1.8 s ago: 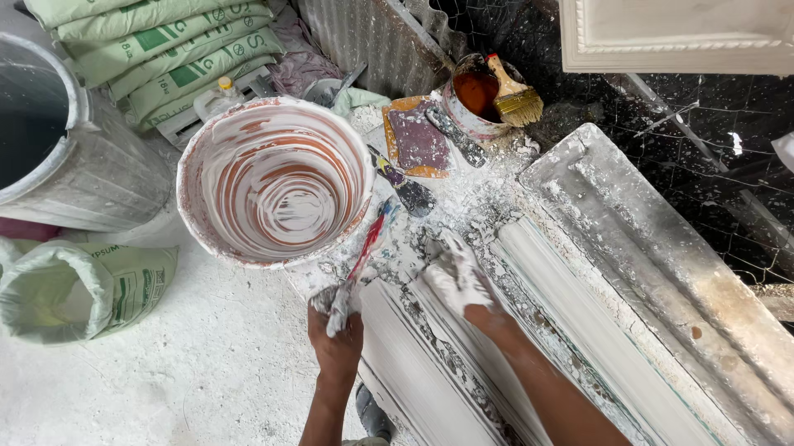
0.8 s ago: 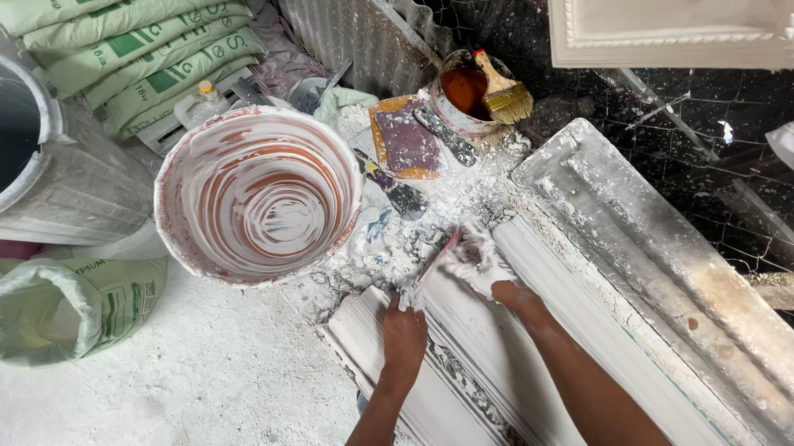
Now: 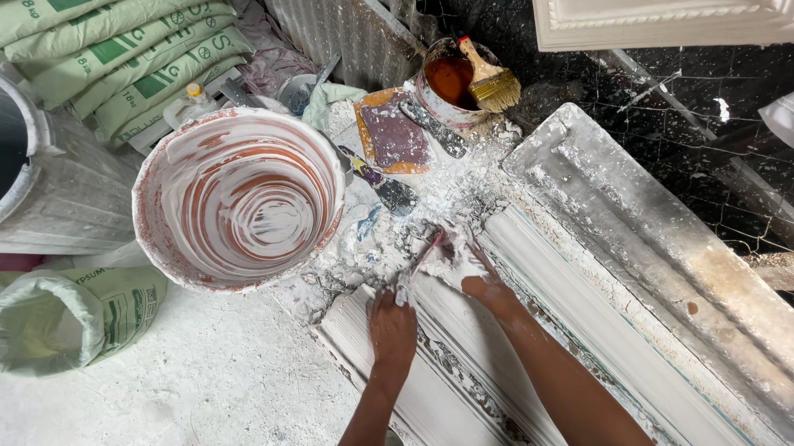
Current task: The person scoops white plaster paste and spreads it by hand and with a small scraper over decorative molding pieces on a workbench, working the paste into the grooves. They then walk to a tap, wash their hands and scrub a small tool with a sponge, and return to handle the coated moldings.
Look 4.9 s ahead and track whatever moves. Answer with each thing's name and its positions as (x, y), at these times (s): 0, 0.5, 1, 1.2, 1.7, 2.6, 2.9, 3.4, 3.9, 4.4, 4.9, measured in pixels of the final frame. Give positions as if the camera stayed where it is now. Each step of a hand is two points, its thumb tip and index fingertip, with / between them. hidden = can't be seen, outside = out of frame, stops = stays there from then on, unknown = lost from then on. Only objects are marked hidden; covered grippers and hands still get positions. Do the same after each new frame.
red plastic scraper: (424, 254) (482, 316) (558, 391) (604, 434) outside outside outside outside outside outside outside
left hand: (409, 306)/(402, 306) (468, 380)/(462, 362) outside/(534, 429) outside outside outside outside outside outside outside outside
right hand: (429, 275)/(445, 235) (501, 342)/(502, 293) (560, 416)/(572, 358) outside/(628, 405) outside outside outside outside outside outside outside

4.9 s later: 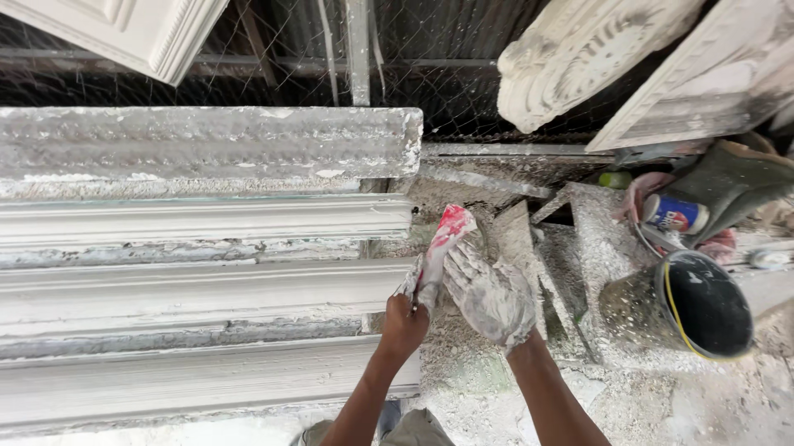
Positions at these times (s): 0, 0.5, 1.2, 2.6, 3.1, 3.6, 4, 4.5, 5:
red plastic scraper: (443, 242) (492, 286) (506, 268) (510, 301) (466, 338) (364, 396) outside outside outside
left hand: (424, 299)/(411, 300) (462, 353)/(452, 352) (474, 308)/(469, 309) (483, 350)/(476, 345) (455, 392)/(447, 390) outside outside outside outside
right hand: (502, 262)/(465, 251) (515, 272)/(486, 258) (521, 311)/(500, 299) (503, 315)/(529, 332) (525, 279)/(518, 245) (393, 360)/(384, 337) outside outside outside

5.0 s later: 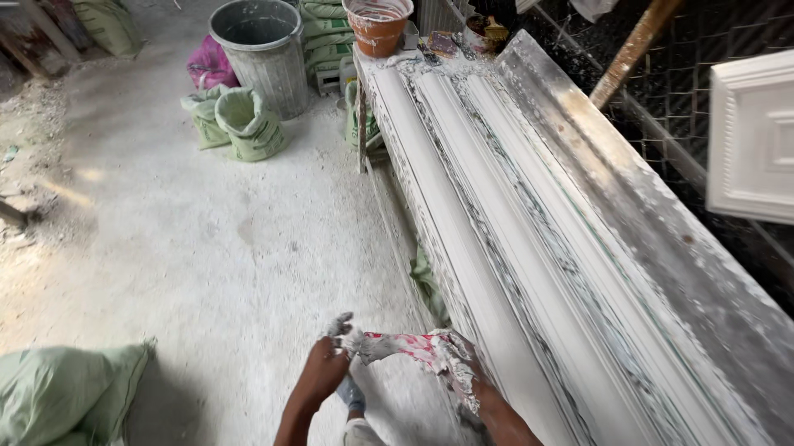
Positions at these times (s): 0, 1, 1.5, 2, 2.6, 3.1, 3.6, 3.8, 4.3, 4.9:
red plastic scraper: (399, 346) (333, 120) (346, 119) (339, 129) (358, 143) (358, 218) (318, 388) outside outside outside
blue curved scraper: hidden hidden hidden hidden hidden (370, 260) outside outside outside outside
blue curved scraper: hidden hidden hidden hidden hidden (370, 260) outside outside outside outside
left hand: (348, 346)/(343, 344) (327, 126)/(326, 118) (337, 126)/(337, 119) (332, 134)/(333, 132) (346, 146)/(354, 145) (378, 219)/(389, 228) (324, 429)/outside outside outside outside
right hand: (435, 372)/(430, 350) (445, 88)/(430, 89) (451, 106)/(431, 109) (435, 103)/(429, 119) (441, 113)/(463, 99) (344, 260)/(370, 271) (263, 431)/(288, 445) outside outside unknown

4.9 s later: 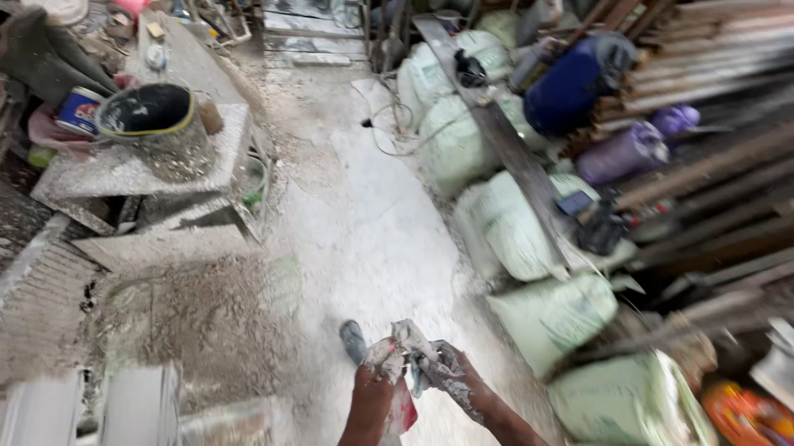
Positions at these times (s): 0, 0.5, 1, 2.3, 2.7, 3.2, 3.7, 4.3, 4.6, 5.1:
red plastic scraper: (401, 404) (361, 178) (330, 63) outside outside (286, 55) (265, 90) (267, 103) stops
blue curved scraper: (417, 369) (371, 173) (323, 62) outside (312, 3) (288, 64) (269, 96) (263, 108) stops
blue curved scraper: (417, 372) (371, 174) (323, 62) outside (313, 1) (289, 63) (270, 95) (266, 107) stops
left hand: (395, 370)/(397, 353) (360, 152)/(366, 141) (315, 43)/(317, 47) outside (309, 8)/(311, 15) (287, 68)/(288, 70) (266, 102)/(268, 106) (222, 67)/(218, 70) (221, 78)/(219, 79) (213, 66)/(214, 71)
right hand: (424, 364)/(420, 361) (379, 167)/(378, 170) (345, 63)/(339, 57) outside outside (242, 25)/(244, 32) (244, 71)/(245, 84) (207, 70)/(214, 82) (212, 74)/(217, 80) (220, 78)/(223, 85)

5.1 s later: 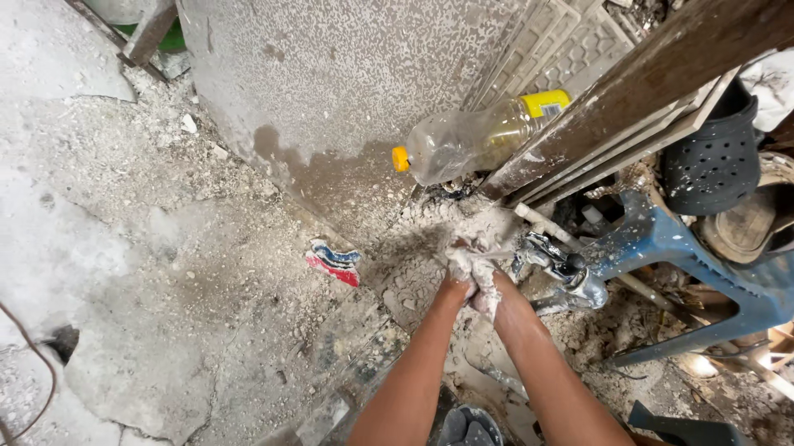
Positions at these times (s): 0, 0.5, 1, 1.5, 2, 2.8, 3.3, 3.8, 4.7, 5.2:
left hand: (490, 242)/(490, 243) (463, 267)/(458, 250) (475, 225)/(473, 228) (485, 239)/(483, 230) (479, 282)/(469, 254) (491, 219)/(481, 205) (451, 254)/(450, 232) (468, 248)/(470, 237) (463, 230)/(469, 228) (483, 236)/(491, 219)
right hand: (470, 245)/(463, 243) (448, 217)/(450, 244) (460, 230)/(448, 238) (439, 255)/(440, 258) (454, 213)/(452, 232) (455, 270)/(467, 267) (434, 214)/(439, 230) (466, 207)/(444, 204) (469, 232)/(450, 231) (456, 248)/(459, 247)

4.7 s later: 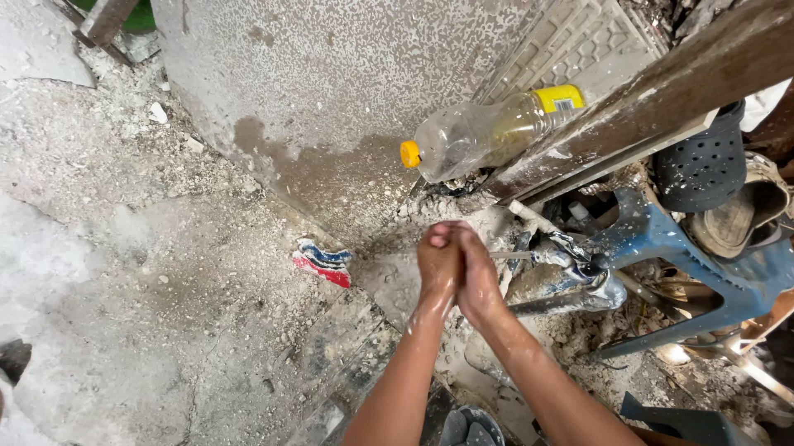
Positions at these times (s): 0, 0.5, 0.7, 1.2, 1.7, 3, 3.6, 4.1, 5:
red plastic scraper: (324, 273) (324, 273) (324, 273) (324, 273) (324, 273) (458, 243) (447, 231) (455, 283) (445, 252)
blue curved scraper: (323, 264) (323, 264) (323, 264) (323, 264) (323, 264) (435, 244) hidden hidden (437, 242)
left hand: (459, 230)/(464, 228) (479, 236)/(486, 219) (473, 260)/(459, 237) (451, 230)/(438, 227) (318, 283)/(316, 247) (436, 258)/(432, 251) (455, 281)/(452, 273) (430, 225)/(426, 225) (436, 248)/(434, 234)
right hand: (466, 233)/(446, 231) (453, 248)/(454, 247) (442, 222)/(445, 233) (422, 214)/(418, 236) (444, 281)/(432, 276) (463, 237)/(451, 244) (477, 212)/(436, 220) (446, 266)/(435, 265) (444, 253)/(437, 263)

